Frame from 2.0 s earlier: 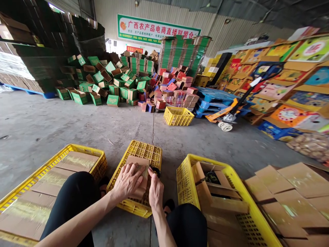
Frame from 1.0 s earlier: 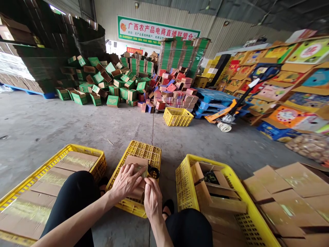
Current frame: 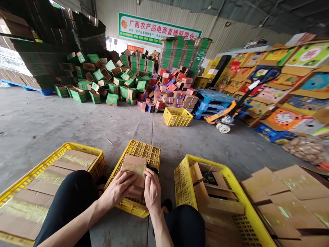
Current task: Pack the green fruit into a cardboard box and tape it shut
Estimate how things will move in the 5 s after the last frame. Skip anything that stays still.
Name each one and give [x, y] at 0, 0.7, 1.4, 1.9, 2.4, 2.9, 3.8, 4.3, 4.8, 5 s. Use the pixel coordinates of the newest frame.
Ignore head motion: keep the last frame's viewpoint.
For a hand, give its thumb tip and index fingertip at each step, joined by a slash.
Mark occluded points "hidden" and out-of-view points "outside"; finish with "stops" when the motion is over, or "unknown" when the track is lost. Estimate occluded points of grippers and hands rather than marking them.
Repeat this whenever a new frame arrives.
left hand: [132, 185]/[138, 176] [136, 184]/[141, 171] [134, 176]/[140, 166] [121, 180]/[126, 169] [130, 182]/[134, 173] [133, 183]/[137, 172] [120, 181]/[125, 173] [130, 183]/[134, 172] [138, 174]/[143, 165] [138, 178]/[144, 167]
right hand: [149, 177]/[143, 171] [144, 183]/[140, 172] [144, 183]/[140, 173] [145, 182]/[139, 174] [139, 181]/[137, 173] [140, 181]/[137, 172] [140, 182]/[136, 174] [139, 182]/[137, 173] [140, 182]/[138, 174] [143, 180]/[140, 171]

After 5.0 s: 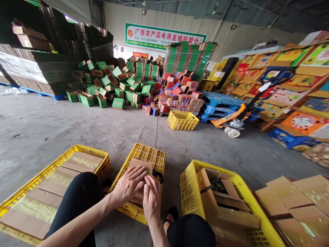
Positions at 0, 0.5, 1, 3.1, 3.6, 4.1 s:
small taped cardboard box: [139, 178] [139, 179] [133, 182] [137, 189] [137, 189] [135, 186]
left hand: [143, 183]/[148, 171] [143, 189]/[147, 172] [137, 191]/[141, 174] [125, 190]/[124, 178] [131, 194]/[131, 178] [133, 199]/[135, 182]
right hand: [147, 185]/[144, 175] [149, 180]/[147, 170] [142, 194]/[141, 179] unknown

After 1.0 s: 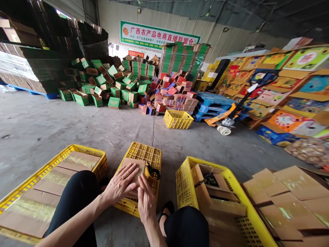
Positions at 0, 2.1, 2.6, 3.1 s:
small taped cardboard box: [132, 177] [136, 184] [135, 185] [134, 182]
left hand: [136, 186]/[139, 169] [124, 186]/[123, 175] [130, 189]/[129, 175] [131, 194]/[133, 178]

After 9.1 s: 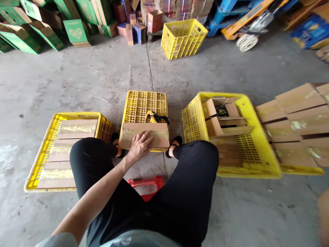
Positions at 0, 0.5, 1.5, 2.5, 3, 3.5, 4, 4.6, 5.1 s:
left hand: [150, 147]/[153, 136] [150, 147]/[153, 135] [146, 146]/[140, 130] [144, 145]/[139, 132] [145, 148]/[140, 133] [148, 148]/[147, 137] [147, 148]/[149, 137] [144, 147]/[148, 137] [133, 138]/[131, 129]

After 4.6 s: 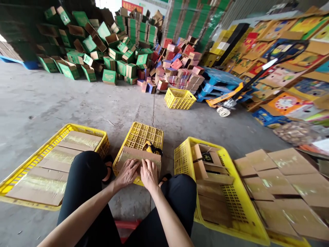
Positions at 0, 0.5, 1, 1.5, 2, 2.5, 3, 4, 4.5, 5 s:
left hand: [136, 171]/[142, 162] [129, 160]/[129, 151] [135, 175]/[136, 163] [130, 174]/[128, 161] [133, 173]/[135, 164] [141, 171]/[142, 162] [147, 174]/[147, 163] [141, 167]/[140, 158] [132, 162]/[129, 153] [136, 167]/[138, 158]
right hand: [142, 167]/[142, 159] [141, 166]/[142, 157] [139, 169]/[140, 160] [139, 172]/[137, 164] [137, 176]/[138, 164] [153, 175]/[153, 169] [152, 170]/[154, 163] [149, 166]/[149, 159] [148, 167]/[149, 159] [140, 169]/[139, 161]

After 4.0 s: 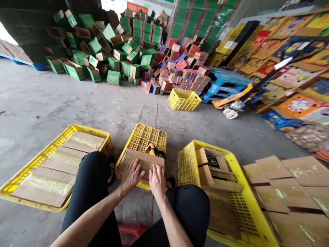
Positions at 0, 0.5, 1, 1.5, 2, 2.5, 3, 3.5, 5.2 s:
left hand: [143, 171]/[143, 161] [134, 166]/[132, 155] [138, 171]/[140, 162] [139, 171]/[140, 161] [139, 171]/[140, 162] [142, 177]/[142, 165] [134, 171]/[133, 159] [140, 181]/[138, 165] [137, 166]/[139, 158]
right hand: [151, 170]/[151, 163] [150, 171]/[151, 163] [142, 173]/[141, 165] [158, 174]/[160, 165] [156, 177]/[158, 169] [150, 175]/[156, 166] [148, 178]/[157, 167] [148, 182]/[157, 169] [140, 168]/[141, 159]

